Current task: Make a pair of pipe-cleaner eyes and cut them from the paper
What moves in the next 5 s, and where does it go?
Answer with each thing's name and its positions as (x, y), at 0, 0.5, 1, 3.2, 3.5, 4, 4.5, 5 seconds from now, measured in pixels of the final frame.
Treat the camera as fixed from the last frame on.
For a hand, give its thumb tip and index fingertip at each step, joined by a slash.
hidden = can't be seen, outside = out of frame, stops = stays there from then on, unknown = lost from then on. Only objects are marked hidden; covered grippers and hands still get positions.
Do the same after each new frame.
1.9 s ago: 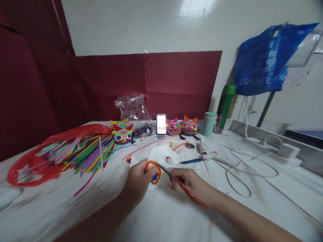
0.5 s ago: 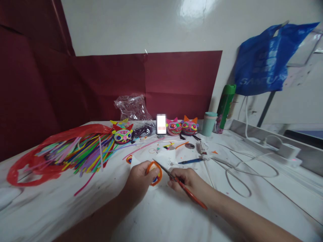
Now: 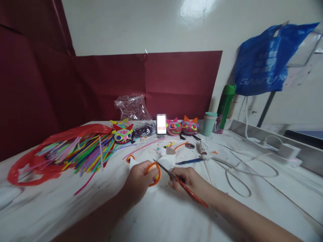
orange, yellow and blue pipe-cleaner eye: (153, 173) (152, 172) (153, 173) (132, 160) (135, 169) (136, 196) (136, 178) (151, 173)
red-handled scissors: (181, 183) (182, 182) (182, 183) (262, 137) (249, 145) (187, 158) (186, 170) (188, 167)
white paper sheet: (166, 161) (167, 159) (167, 159) (232, 133) (239, 157) stops
left hand: (158, 170)/(154, 177) (155, 167)/(153, 175) (155, 169)/(152, 175) (129, 164)/(126, 159) (136, 166)/(133, 167) (138, 189)/(138, 186) (138, 175)/(137, 170) (130, 161)/(129, 158)
right hand: (170, 186)/(180, 185) (170, 184)/(180, 185) (171, 185)/(182, 186) (255, 131)/(260, 129) (243, 139)/(245, 135) (183, 153)/(186, 151) (188, 172)/(188, 169) (155, 172)/(151, 172)

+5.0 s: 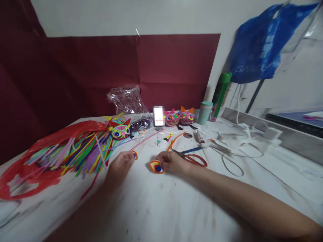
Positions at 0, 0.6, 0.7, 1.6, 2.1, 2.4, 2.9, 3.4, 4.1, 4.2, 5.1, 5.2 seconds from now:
orange, yellow and blue pipe-cleaner eye: (157, 167) (160, 166) (162, 166) (166, 167) (167, 165) (166, 168) (167, 167) (177, 166) (170, 171) stops
orange, yellow and blue pipe-cleaner eye: (134, 155) hidden hidden (146, 176) (146, 173) stops
left hand: (135, 159)/(133, 156) (136, 162)/(137, 155) (133, 158)/(133, 155) (143, 177)/(150, 169) (140, 164)/(142, 165) (145, 172)/(146, 170) (145, 180)/(147, 170) (146, 179)/(148, 170) (138, 165)/(140, 166) (139, 166)/(140, 168) (145, 172)/(146, 168) (144, 172)/(146, 169)
right hand: (159, 166)/(155, 166) (158, 171)/(158, 166) (160, 169)/(165, 166) (170, 173)/(167, 167) (178, 150)/(173, 151) (169, 175)/(164, 165) (170, 172)/(166, 164) (174, 171)/(173, 171) (174, 158)/(173, 161) (176, 153)/(174, 154) (173, 177)/(166, 166) (173, 177)/(166, 167)

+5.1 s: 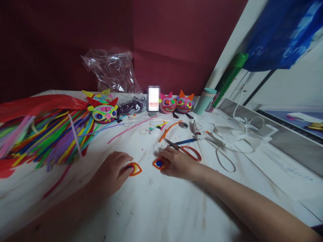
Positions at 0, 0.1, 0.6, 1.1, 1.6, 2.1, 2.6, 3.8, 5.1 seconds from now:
orange, yellow and blue pipe-cleaner eye: (160, 163) (160, 164) (164, 164) (164, 164) (164, 165) (155, 172) (124, 153) (130, 171) (130, 171)
orange, yellow and blue pipe-cleaner eye: (134, 169) (134, 169) (134, 170) (133, 169) (132, 170) (133, 169) (130, 170) (162, 168) (162, 168)
left hand: (131, 167)/(133, 161) (131, 167)/(133, 162) (131, 166)/(132, 162) (132, 173)/(136, 164) (128, 171)/(132, 161) (137, 177)/(140, 163) (120, 153)/(121, 146) (124, 163)/(126, 161) (121, 160)/(122, 166)
right hand: (164, 172)/(157, 158) (164, 172)/(157, 160) (170, 158)/(167, 152) (164, 173)/(158, 160) (168, 171)/(159, 162) (158, 174)/(155, 168) (133, 172)/(129, 166) (178, 148)/(172, 149) (174, 149)/(174, 151)

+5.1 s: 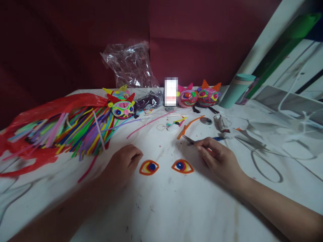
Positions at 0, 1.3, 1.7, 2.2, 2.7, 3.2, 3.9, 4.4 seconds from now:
orange, yellow and blue pipe-cleaner eye: (149, 167) (158, 169) (158, 168) (158, 166) (160, 167) (159, 166) (146, 149) (152, 158)
left hand: (140, 155)/(141, 161) (159, 178)/(159, 163) (159, 174)/(158, 161) (159, 173)/(158, 162) (158, 174)/(158, 167) (159, 171)/(158, 163) (149, 153)/(144, 148) (153, 162)/(154, 160)
right hand: (198, 147)/(197, 150) (164, 173)/(162, 177) (174, 164)/(173, 171) (186, 147)/(183, 149) (174, 164)/(169, 167) (182, 155)/(181, 160) (189, 148)/(183, 144) (185, 168)/(179, 162)

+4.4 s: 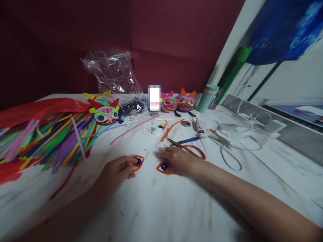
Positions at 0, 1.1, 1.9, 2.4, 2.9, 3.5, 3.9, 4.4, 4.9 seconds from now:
orange, yellow and blue pipe-cleaner eye: (136, 162) (136, 165) (136, 166) (135, 167) (135, 168) (139, 178) (140, 179) (141, 180) (135, 167)
orange, yellow and blue pipe-cleaner eye: (164, 168) hidden (162, 161) stops
left hand: (136, 166)/(137, 164) (136, 168)/(136, 162) (132, 165)/(135, 160) (130, 163)/(132, 158) (133, 170)/(136, 163) (141, 176)/(138, 181) (141, 176)/(137, 183) (140, 174)/(136, 183) (135, 164)/(134, 163)
right hand: (167, 169)/(162, 164) (159, 171)/(160, 170) (165, 142)/(158, 132) unknown

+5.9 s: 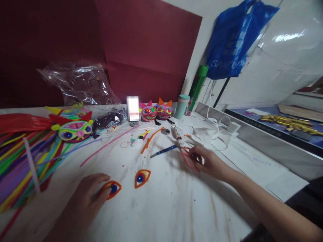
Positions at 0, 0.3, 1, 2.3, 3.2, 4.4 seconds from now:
red-handled scissors: (188, 155) (179, 170) stops
small white paper scrap: hidden hidden hidden hidden (120, 138) (114, 148)
right hand: (192, 160)/(188, 157) (189, 172)/(180, 172) (168, 151)/(165, 150) (171, 153)/(169, 156) (125, 141)/(121, 136) (189, 173)/(184, 163)

